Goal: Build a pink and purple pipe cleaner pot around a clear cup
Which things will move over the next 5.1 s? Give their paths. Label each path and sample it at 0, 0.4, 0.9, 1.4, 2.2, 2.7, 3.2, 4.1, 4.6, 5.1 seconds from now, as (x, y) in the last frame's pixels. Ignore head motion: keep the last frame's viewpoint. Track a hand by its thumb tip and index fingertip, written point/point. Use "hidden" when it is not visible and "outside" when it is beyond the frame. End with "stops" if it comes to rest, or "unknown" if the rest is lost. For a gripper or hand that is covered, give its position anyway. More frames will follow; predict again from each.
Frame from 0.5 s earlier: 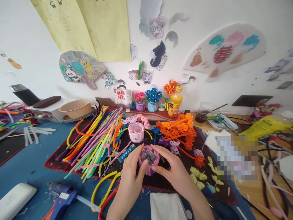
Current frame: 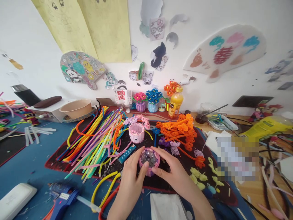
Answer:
pink pipe cleaner ring: (149, 158) (148, 162) (147, 164) (148, 165) (149, 165) stops
left hand: (146, 162)/(144, 149) (147, 169)/(142, 151) (143, 170)/(140, 152) (142, 171)/(142, 152) (140, 163)/(143, 151) (142, 162)/(143, 152) (141, 161)/(144, 152) (146, 167)/(145, 150) (150, 170)/(146, 150) (149, 171)/(143, 149)
right hand: (150, 167)/(150, 148) (150, 172)/(149, 150) (151, 171)/(147, 152) (150, 174)/(147, 154) (151, 178)/(148, 152) (153, 173)/(149, 153) (153, 173)/(149, 152) (154, 165)/(149, 150) (152, 170)/(149, 149) (151, 172)/(149, 149)

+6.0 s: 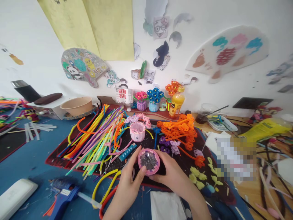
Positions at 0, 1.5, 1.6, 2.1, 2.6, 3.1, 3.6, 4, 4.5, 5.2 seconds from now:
pink and purple pipe cleaner pot: (149, 161) (148, 162) (149, 163) (143, 163) (147, 153) (147, 140) (150, 137) (151, 136) (151, 137) (153, 144)
pink pipe cleaner ring: (149, 161) (136, 170) (136, 172) (132, 168) (138, 155) (137, 139) (139, 137) (139, 137) (140, 139) (141, 145)
left hand: (144, 165)/(141, 149) (124, 148)/(131, 132) (123, 149)/(130, 134) (123, 148)/(129, 135) (131, 141)/(137, 129) (136, 141)/(135, 132) (140, 147)/(141, 147) (141, 145)/(142, 148) (142, 145)/(142, 149) (136, 144)/(138, 130)
right hand: (149, 177)/(149, 153) (141, 157)/(140, 149) (138, 153)/(138, 150) (133, 172)/(131, 148) (137, 161)/(136, 142) (143, 146)/(142, 130) (146, 145)/(145, 127) (147, 145)/(146, 126) (148, 147)/(145, 127) (147, 148)/(146, 133)

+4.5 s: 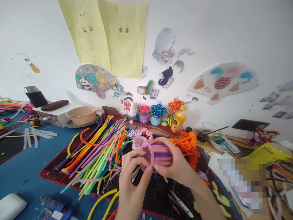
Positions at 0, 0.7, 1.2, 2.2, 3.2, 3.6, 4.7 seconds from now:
pink and purple pipe cleaner pot: (158, 156) (160, 163) (158, 168) (160, 157) (161, 167) (154, 166) (154, 170)
pink pipe cleaner ring: (147, 156) (148, 164) (149, 169) (156, 170) (155, 176) (144, 169) (142, 170)
left hand: (149, 163)/(149, 168) (144, 163)/(146, 147) (145, 162)/(150, 145) (150, 167)/(148, 150) (153, 170)/(155, 159) (141, 165)/(144, 148) (135, 166)/(140, 147)
right hand: (154, 166)/(151, 144) (154, 167)/(152, 150) (151, 173)/(148, 157) (164, 151)/(156, 139) (164, 171)/(157, 149) (150, 172)/(148, 153) (153, 183)/(147, 157)

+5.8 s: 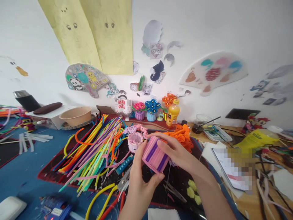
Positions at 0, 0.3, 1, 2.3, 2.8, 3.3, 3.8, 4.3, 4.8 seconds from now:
pink and purple pipe cleaner pot: (156, 155) (149, 151) (156, 149) (158, 148) (158, 149) (159, 146) (158, 152) (162, 148) (166, 149)
pink pipe cleaner ring: (152, 167) (144, 163) (151, 160) (155, 161) (146, 175) (137, 197) (156, 154) (157, 142) (165, 150)
left hand: (161, 172)/(145, 144) (140, 158)/(141, 142) (140, 158)/(143, 143) (155, 166)/(146, 145) (150, 160)/(148, 152) (150, 182)/(146, 193) (155, 145)/(148, 153) (152, 138)/(150, 138) (156, 136)/(146, 151)
right hand: (156, 142)/(148, 137) (159, 162)/(148, 135) (154, 148)/(151, 138) (155, 156)/(152, 133) (157, 150)/(152, 135) (160, 161)/(159, 125) (160, 170)/(154, 132) (163, 165)/(161, 129) (165, 168)/(165, 128)

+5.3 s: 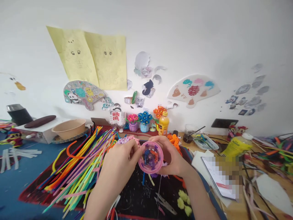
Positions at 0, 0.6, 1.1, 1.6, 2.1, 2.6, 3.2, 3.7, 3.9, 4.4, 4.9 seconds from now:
pink and purple pipe cleaner pot: (151, 157) (140, 188) (137, 185) (137, 185) (137, 187) (137, 187) (138, 186) (143, 181) (144, 179) (137, 183) (136, 191)
pink pipe cleaner ring: (151, 158) (140, 185) (137, 185) (137, 185) (137, 186) (138, 186) (138, 186) (125, 181) (129, 185) (130, 193) (129, 193)
left hand: (143, 147)/(136, 158) (131, 177)/(131, 188) (133, 179)/(136, 171) (133, 180)/(135, 174) (132, 181)/(134, 174) (131, 181)/(134, 173) (131, 181)/(135, 174) (118, 177)/(119, 172) (121, 179)/(122, 174) (127, 179)/(129, 177) (126, 178)/(128, 176)
right hand: (153, 175)/(152, 144) (143, 208)/(138, 169) (132, 200)/(137, 170) (132, 201)/(138, 171) (133, 202)/(136, 174) (135, 199)/(136, 173) (134, 207)/(139, 169) (142, 185)/(144, 165) (152, 168)/(141, 166) (143, 181)/(138, 171) (133, 210)/(137, 172)

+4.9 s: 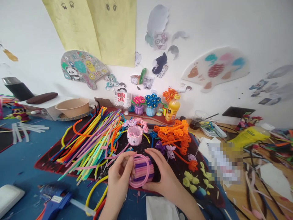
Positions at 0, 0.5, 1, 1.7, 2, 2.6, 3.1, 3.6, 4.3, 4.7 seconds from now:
pink pipe cleaner ring: (138, 171) (144, 170) (144, 170) (146, 167) (146, 167) (147, 165) (146, 166) (150, 169) (159, 177) (160, 177)
left hand: (134, 158)/(136, 156) (136, 159)/(137, 156) (139, 160)/(143, 158) (145, 174)/(144, 155) (144, 178)/(143, 155) (146, 172)/(142, 156) (142, 171)/(140, 155) (144, 177)/(145, 169) (163, 203)/(159, 189) (169, 198)/(163, 194)
right hand: (141, 184)/(144, 153) (144, 183)/(149, 155) (146, 190)/(147, 156) (147, 183)/(149, 152) (151, 176)/(148, 153) (152, 171)/(148, 154) (147, 183)/(146, 154) (151, 172)/(148, 157) (156, 163)/(150, 160) (157, 162)/(153, 157)

